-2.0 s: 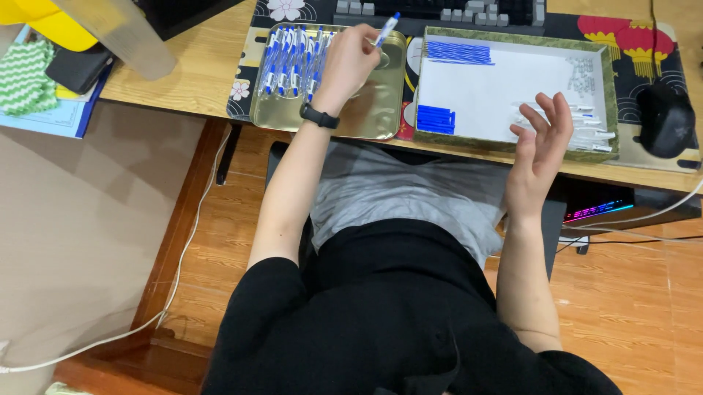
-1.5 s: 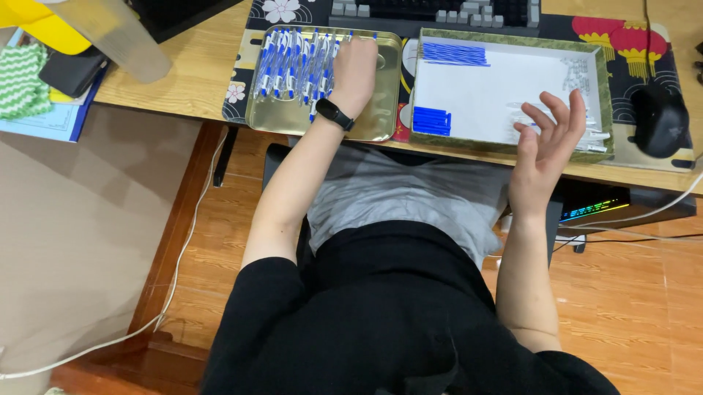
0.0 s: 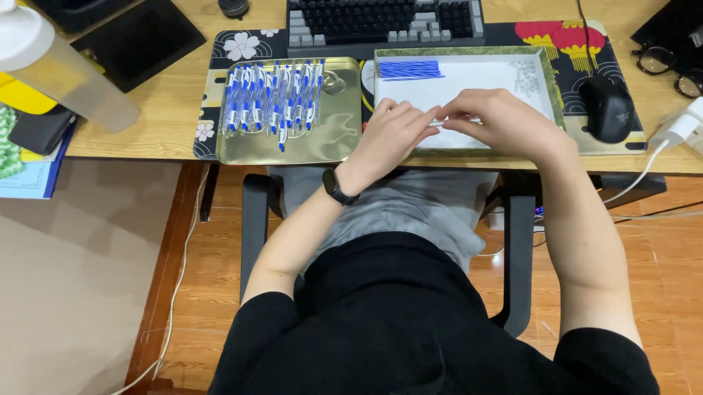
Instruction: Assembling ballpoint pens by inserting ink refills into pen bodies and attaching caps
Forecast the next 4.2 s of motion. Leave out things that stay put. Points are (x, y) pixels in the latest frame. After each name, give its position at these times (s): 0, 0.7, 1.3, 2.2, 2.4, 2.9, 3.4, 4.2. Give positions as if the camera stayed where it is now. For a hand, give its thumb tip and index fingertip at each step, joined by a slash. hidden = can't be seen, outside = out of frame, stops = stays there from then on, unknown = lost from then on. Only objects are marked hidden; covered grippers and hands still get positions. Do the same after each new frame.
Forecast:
clear pen barrel with white clip: (442, 123) (373, 119) (375, 120) (374, 120) (384, 136) (399, 152) (398, 154) (389, 139)
small metal spring: hidden hidden hidden (515, 71) (457, 119) (419, 149) (411, 156) (417, 127)
left hand: (436, 129)/(440, 109) (359, 138)/(369, 120) (363, 139)/(370, 122) (370, 142)/(370, 131) (395, 156)/(393, 144) (400, 163)/(397, 156) (398, 163)/(400, 154) (381, 147)/(387, 133)
right hand: (447, 124)/(440, 119) (529, 94)/(522, 93) (526, 84)/(529, 91) (521, 72)/(520, 66) (452, 122)/(455, 113) (416, 159)/(421, 151) (406, 154)/(399, 149) (423, 126)/(418, 120)

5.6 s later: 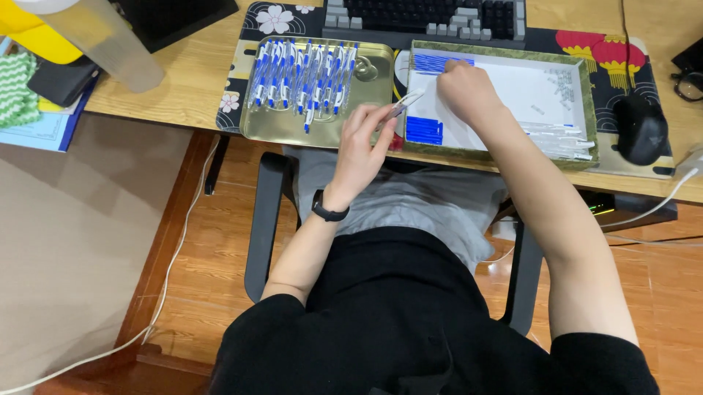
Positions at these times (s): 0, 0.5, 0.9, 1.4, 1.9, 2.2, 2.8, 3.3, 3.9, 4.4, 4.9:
clear pen barrel with white clip: (397, 110) (399, 109) (386, 105) (391, 118) (397, 126) (400, 127) (409, 131) (400, 127) stops
thin blue ink refill: (442, 74) (440, 75) (461, 100) (498, 79) (465, 111) (466, 110) (458, 117) (404, 124) hidden hidden hidden
left hand: (392, 122)/(394, 107) (393, 126)/(396, 110) (385, 120)/(389, 97) (395, 126)/(395, 115) (400, 133)/(402, 122) (402, 134)/(404, 122) (409, 138)/(412, 128) (404, 133)/(406, 117) stops
right hand: (459, 90)/(455, 90) (439, 81)/(451, 88) (474, 100)/(473, 107) (500, 88)/(498, 86) (464, 115)/(456, 108) (466, 115)/(460, 109) (449, 127)/(443, 127) (446, 123)/(445, 113) (451, 129)/(449, 119) (447, 130)/(448, 129) (452, 127)/(454, 126)

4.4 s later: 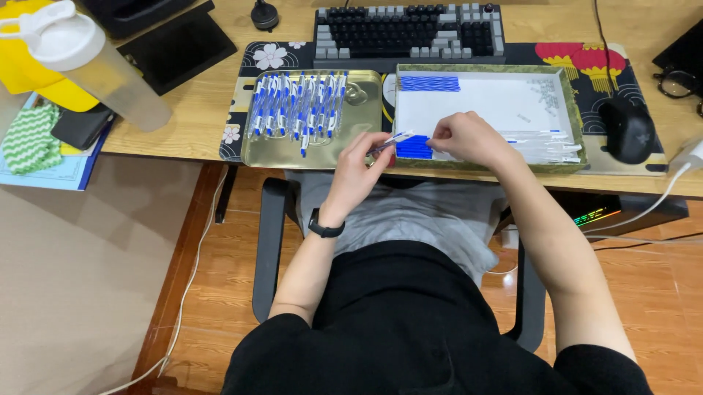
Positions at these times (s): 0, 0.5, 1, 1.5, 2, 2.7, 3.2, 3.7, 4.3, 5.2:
clear pen barrel with white clip: (386, 144) (386, 144) (388, 145) (395, 152) (409, 162) (417, 166) stops
blue pen cap tube: (429, 143) (435, 137) (453, 115) (491, 141) (481, 151) (479, 151) (466, 155) (464, 156) (466, 158) (463, 162)
left hand: (393, 149)/(393, 139) (392, 149)/(392, 138) (391, 151)/(392, 140) (399, 159)/(400, 148) (413, 167)/(416, 158) (416, 172)/(419, 160) stops
right hand: (434, 144)/(435, 144) (439, 141)/(442, 141) (455, 115)/(450, 95) (502, 144)/(506, 136) (487, 147)/(493, 129) (469, 155)/(476, 143) (454, 159)/(463, 147) (451, 160)/(460, 149) (451, 164)/(449, 156) (446, 173)/(449, 152)

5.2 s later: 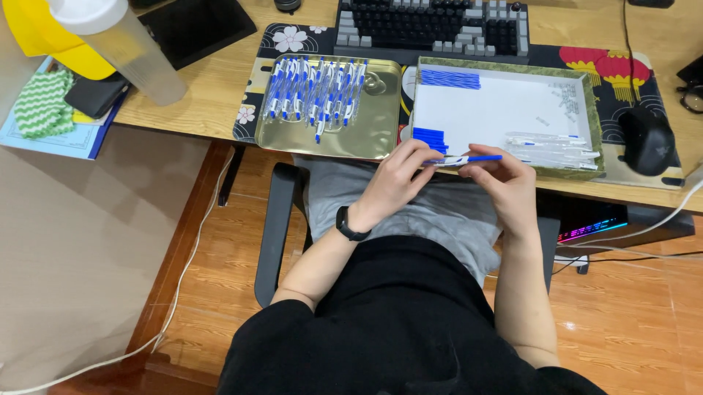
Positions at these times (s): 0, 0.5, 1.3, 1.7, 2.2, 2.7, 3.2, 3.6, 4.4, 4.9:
clear pen barrel with white clip: (438, 162) (432, 160) (435, 164) (438, 177) (443, 171) (445, 172) (450, 171) (447, 161) (421, 133) (362, 84)
blue pen cap tube: (484, 159) (470, 160) (457, 166) (459, 180) (463, 172) (460, 176) (467, 174) (466, 163) (440, 130) hidden
left hand: (437, 162)/(443, 156) (429, 160)/(435, 155) (433, 164)/(438, 162) (439, 173)/(443, 170) (436, 170)/(443, 165) (439, 172)/(445, 167) (443, 172)/(449, 168) (438, 164)/(445, 161) (416, 141)/(421, 132) (371, 98)/(378, 79)
right hand: (466, 169)/(471, 147) (481, 161)/(483, 156) (465, 167)/(467, 163) (469, 185)/(468, 177) (481, 164)/(458, 166) (476, 168)/(454, 170) (483, 165)/(456, 166) (484, 154)/(449, 154) (497, 153)/(473, 142) (497, 155)/(482, 153)

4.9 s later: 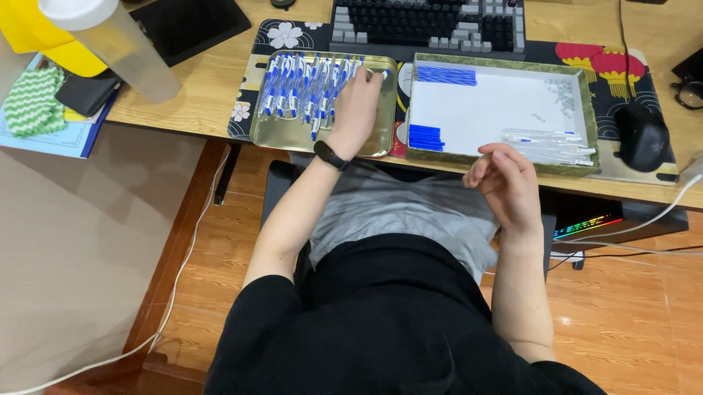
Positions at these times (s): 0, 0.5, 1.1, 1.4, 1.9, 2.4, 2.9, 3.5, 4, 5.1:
clear pen barrel with white clip: hidden hidden hidden hidden hidden (535, 135) (535, 123) (474, 116) (420, 71) (431, 150)
left hand: (367, 96)/(374, 78) (374, 97)/(378, 92) (361, 80)/(363, 76) (358, 80)/(361, 74) (367, 79)/(361, 66) (401, 111)/(403, 93) (414, 115)/(417, 103) (474, 119)/(487, 117) (407, 114)/(404, 86) (430, 159)/(434, 153)
right hand: (493, 154)/(478, 153) (494, 155)/(481, 155) (493, 155)/(480, 154) (498, 154)/(485, 153) (575, 108)/(558, 108) (539, 131)/(536, 131) (542, 122)/(541, 126) (488, 123)/(482, 120) (536, 116)/(542, 115) (521, 108)/(517, 103)

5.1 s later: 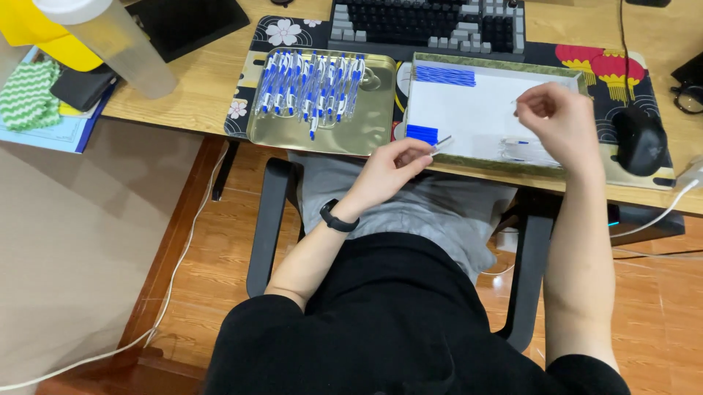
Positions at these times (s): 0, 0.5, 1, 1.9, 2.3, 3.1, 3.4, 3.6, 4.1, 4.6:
clear pen barrel with white clip: (431, 150) (434, 153) (429, 150) (382, 117) (384, 116) (374, 116) (367, 125) (367, 129) (377, 144) (383, 145)
small metal spring: (515, 103) (465, 147) (453, 146) hidden hidden hidden hidden hidden hidden hidden
thin blue ink refill: hidden hidden hidden hidden hidden (445, 66) (437, 86) (441, 112) (440, 131) (437, 137)
left hand: (429, 159)/(433, 153) (427, 159)/(431, 146) (427, 157)/(431, 146) (386, 123)/(386, 116) (386, 124)/(387, 116) (377, 123)/(381, 103) (378, 121)/(381, 98) (381, 124)/(390, 107) (402, 141)/(404, 135) (402, 144)/(404, 137)
right hand: (522, 109)/(517, 104) (473, 149)/(466, 144) (461, 149)/(456, 144) (439, 98)/(439, 91) (452, 70)/(450, 72) (455, 61)/(454, 65) (433, 88)/(426, 88) (439, 110)/(434, 115) (433, 126)/(429, 131) (434, 131)/(430, 134)

